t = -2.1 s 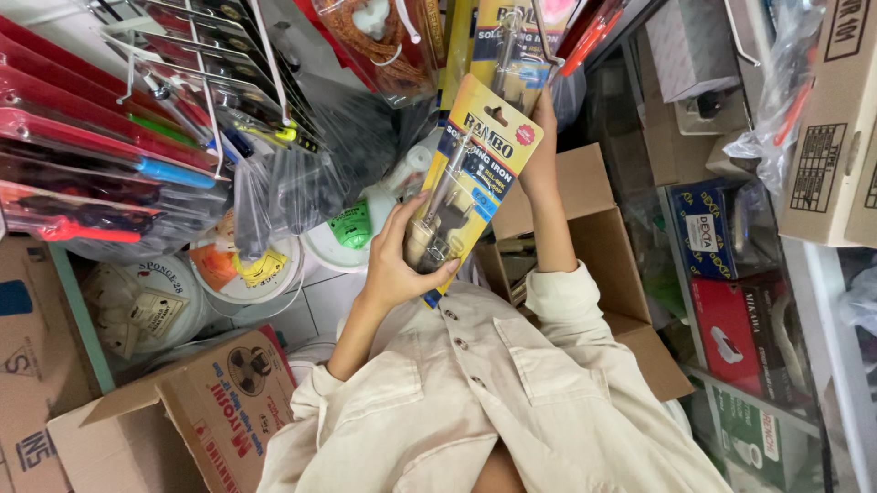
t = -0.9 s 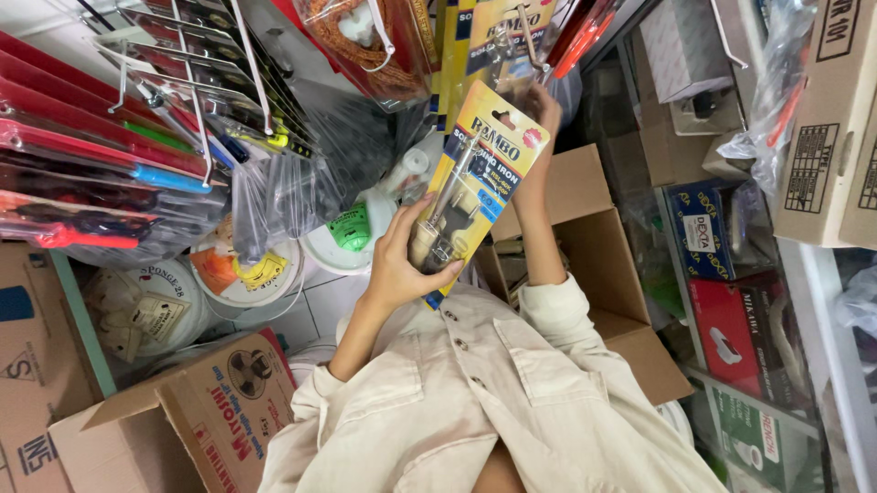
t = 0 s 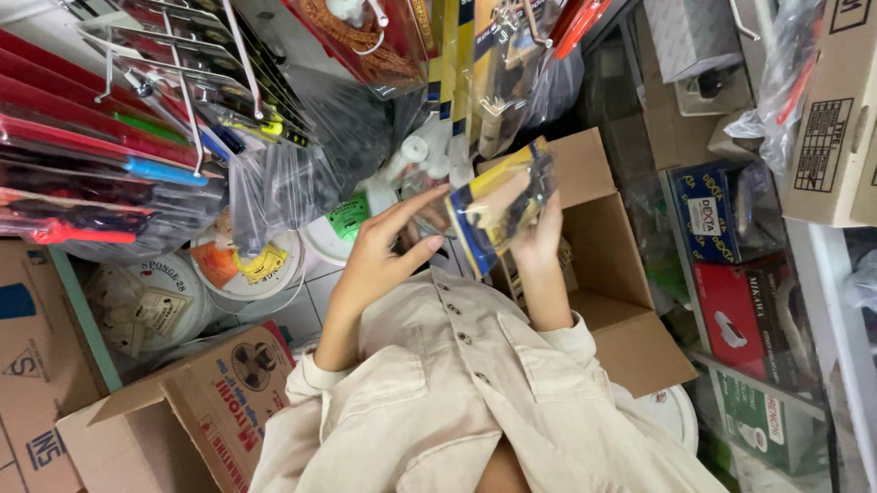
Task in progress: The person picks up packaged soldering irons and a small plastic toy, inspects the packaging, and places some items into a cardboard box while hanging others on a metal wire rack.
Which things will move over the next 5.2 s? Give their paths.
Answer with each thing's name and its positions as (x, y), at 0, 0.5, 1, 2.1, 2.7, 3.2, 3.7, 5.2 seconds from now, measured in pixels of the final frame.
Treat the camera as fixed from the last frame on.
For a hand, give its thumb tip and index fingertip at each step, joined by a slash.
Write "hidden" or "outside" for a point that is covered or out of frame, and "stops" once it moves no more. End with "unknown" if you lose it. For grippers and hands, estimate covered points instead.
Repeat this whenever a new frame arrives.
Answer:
yellow packaged soldering iron: (502, 205) (514, 220) (559, 199) (522, 210) (539, 193) (546, 209) (466, 275) (528, 201)
left hand: (440, 244)/(441, 188) (468, 241)/(475, 192) (434, 209)/(451, 214) (429, 240)/(384, 151) (440, 258)/(478, 226) (470, 280)/(471, 208) (469, 241)/(489, 223) (463, 228)/(450, 239)
right hand: (554, 169)/(527, 160) (492, 198)/(480, 200) (648, 218)/(643, 180) (597, 198)/(584, 163) (587, 186)/(595, 152) (622, 199)/(586, 164) (451, 300)/(438, 274) (602, 172)/(578, 151)

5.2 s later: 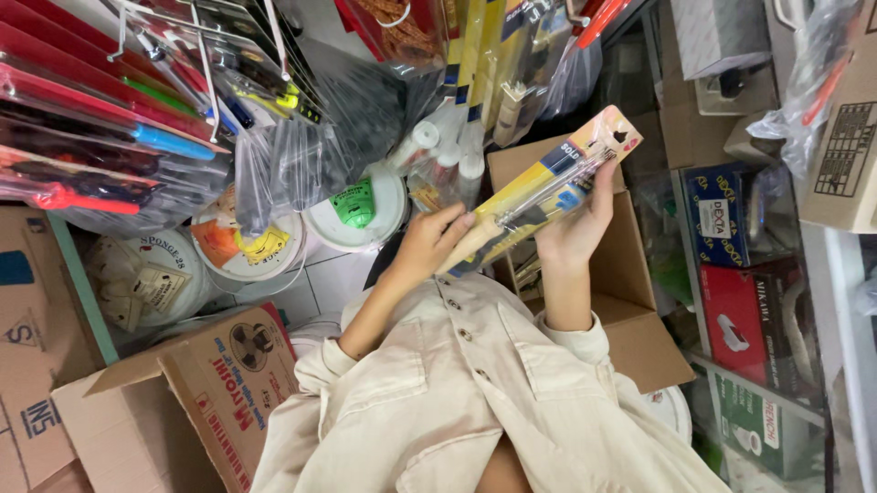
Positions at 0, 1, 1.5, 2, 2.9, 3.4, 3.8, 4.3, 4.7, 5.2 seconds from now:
yellow packaged soldering iron: (537, 194) (543, 124) (543, 97) (537, 99) (533, 82) (541, 42) (553, 46) stops
left hand: (471, 217)/(457, 228) (488, 184)/(485, 204) (499, 158)/(496, 171) (490, 157)/(490, 166) (483, 148)/(484, 151) (460, 166)/(461, 166) (445, 245)/(450, 242) (525, 273)/(525, 270) (497, 269)/(493, 269) (517, 259)/(512, 261)
right hand: (616, 168)/(592, 145) (592, 95)/(548, 106) (616, 61)/(599, 29) (539, 105)/(538, 103) (513, 125)/(598, 80) (487, 138)/(589, 101) (504, 237)/(511, 229) (513, 265)/(519, 267) (516, 261)/(542, 262) (513, 259)/(532, 277)

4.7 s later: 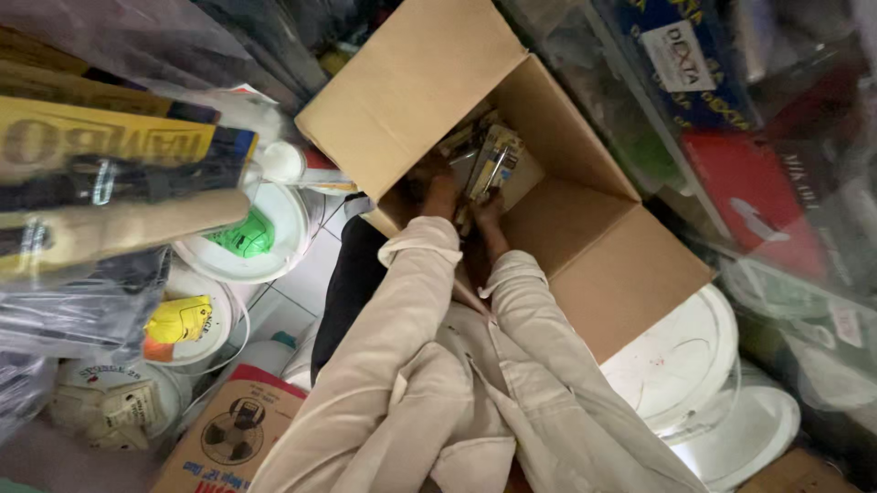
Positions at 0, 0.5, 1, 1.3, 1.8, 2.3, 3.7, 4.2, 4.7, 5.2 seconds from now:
yellow packaged soldering iron: (493, 167) (494, 168) (488, 171) (499, 209) (555, 103) (501, 170) (553, 91) (500, 128) (480, 175) (499, 205)
yellow packaged soldering iron: (459, 153) (456, 164) (476, 181) (463, 219) (395, 197) (198, 239) (202, 262) (189, 272) (110, 329) (174, 232)
left hand: (448, 197)/(445, 198) (463, 176)/(460, 180) (474, 182)/(469, 186) (442, 271)/(436, 254) (406, 323)/(356, 229) (310, 314)/(271, 270) (310, 340)/(280, 303) (283, 378)/(247, 270) (222, 432)/(227, 302) (339, 315)/(259, 220)
right hand: (461, 182)/(493, 164) (459, 178)/(493, 182) (480, 171)/(473, 167) (497, 229)/(509, 198) (459, 258)/(538, 184) (421, 237)/(499, 186) (571, 260)/(539, 115) (459, 263)/(395, 157) (494, 121)/(393, 119) (588, 221)/(518, 139)

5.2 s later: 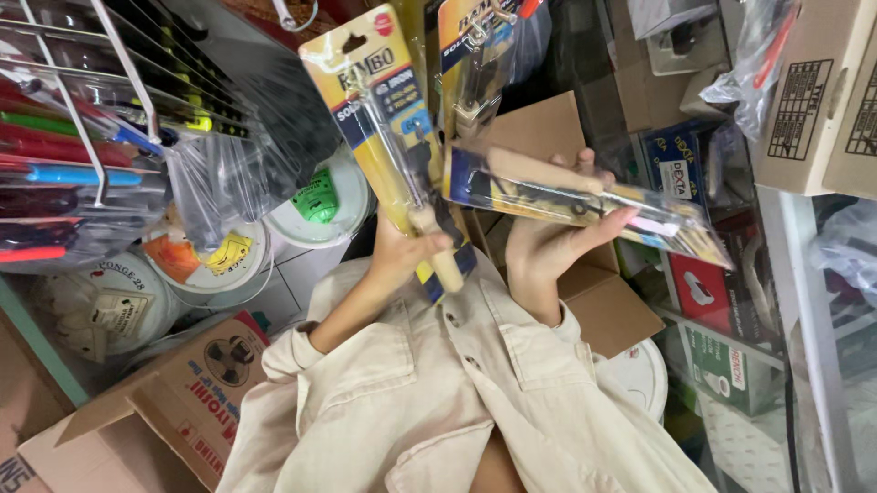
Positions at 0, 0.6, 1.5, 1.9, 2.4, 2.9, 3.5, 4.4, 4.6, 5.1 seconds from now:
yellow packaged soldering iron: (582, 203) (593, 226) (526, 169) (508, 171) (524, 175) (526, 160) (508, 157) (544, 151) (552, 184) (532, 109)
yellow packaged soldering iron: (391, 151) (386, 156) (405, 150) (403, 159) (428, 203) (452, 203) (430, 210) (429, 201) (456, 219) (458, 208)
left hand: (456, 239)/(427, 169) (431, 201)/(412, 154) (471, 218)/(454, 173) (456, 230)/(437, 176) (438, 257)/(457, 187) (449, 260)/(468, 163) (437, 263)/(445, 182) (438, 259)/(467, 194) (452, 284)/(475, 183) (459, 260)/(477, 175)
right hand: (630, 219)/(604, 173) (614, 250)/(613, 187) (508, 213)/(550, 178) (493, 203)/(514, 178) (508, 203)/(530, 165) (512, 185)/(570, 149) (553, 120)/(567, 110) (526, 225)/(496, 145) (490, 263)/(530, 168) (496, 168)/(557, 102)

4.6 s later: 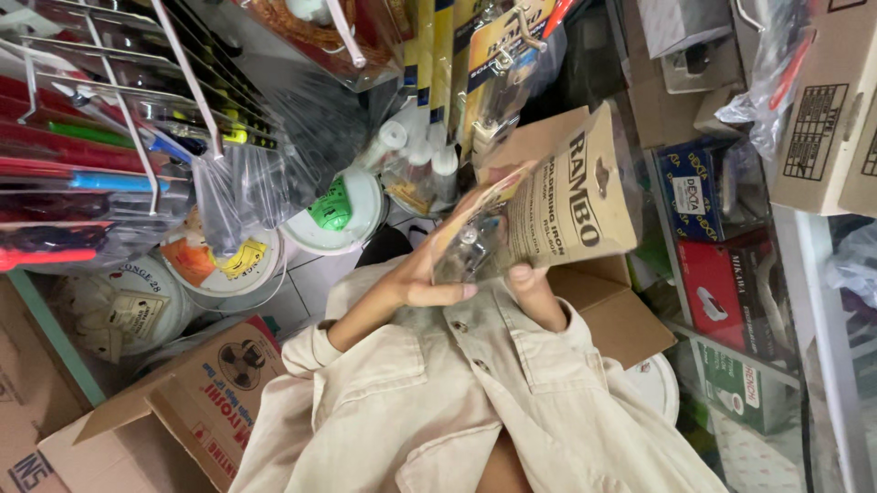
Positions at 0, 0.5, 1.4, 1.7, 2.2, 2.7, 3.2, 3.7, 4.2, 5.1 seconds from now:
yellow packaged soldering iron: (569, 199) (545, 132) (584, 242) (574, 181) (544, 160) (517, 144) (518, 88) (516, 97) stops
yellow packaged soldering iron: (473, 230) (475, 220) (387, 210) (425, 215) (438, 226) (430, 222) (449, 213) (493, 229) (552, 195) (576, 172)
left hand: (468, 294)/(492, 196) (474, 271)/(494, 188) (401, 260)/(439, 197) (431, 264)/(464, 193) (437, 271)/(467, 189) (435, 249)/(445, 197) (457, 225)/(465, 200) (494, 252)/(507, 235) (473, 294)/(484, 245) (481, 248)/(493, 223)
right hand: (506, 274)/(545, 182) (513, 182)/(574, 119) (554, 237)/(635, 213) (573, 204)/(622, 155) (558, 176)/(581, 104) (524, 157)/(546, 101) (508, 126)/(542, 77) (571, 157)/(541, 166) (664, 126)/(632, 105) (631, 179)/(593, 137)

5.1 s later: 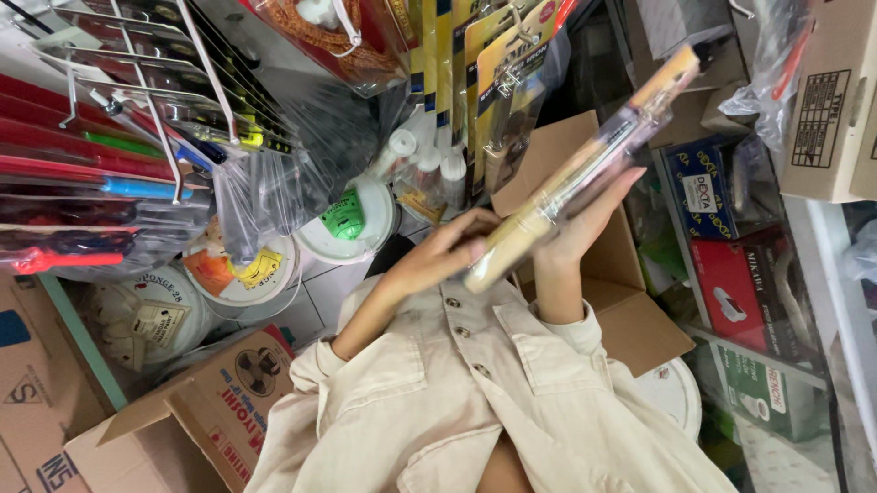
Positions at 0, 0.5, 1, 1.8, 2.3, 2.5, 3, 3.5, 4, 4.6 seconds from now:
yellow packaged soldering iron: (582, 171) (586, 170) (561, 170) (583, 207) (559, 148) (548, 152) (503, 184) (526, 170) (560, 201) (552, 200)
left hand: (490, 249)/(502, 226) (497, 269)/(459, 202) (466, 240)/(470, 193) (509, 302)/(514, 220) (496, 278)/(471, 198) (503, 284)/(480, 198) (512, 268)/(491, 184) (464, 185)/(529, 215) (488, 220)/(512, 235) (462, 279)/(453, 201)
right hand: (638, 177)/(599, 137) (590, 190)/(586, 141) (533, 189)/(615, 149) (631, 166)/(602, 95) (590, 176)/(552, 157) (575, 181)/(546, 154) (512, 235)/(518, 228) (600, 217)/(603, 185) (640, 171)/(653, 134) (681, 205)/(654, 135)

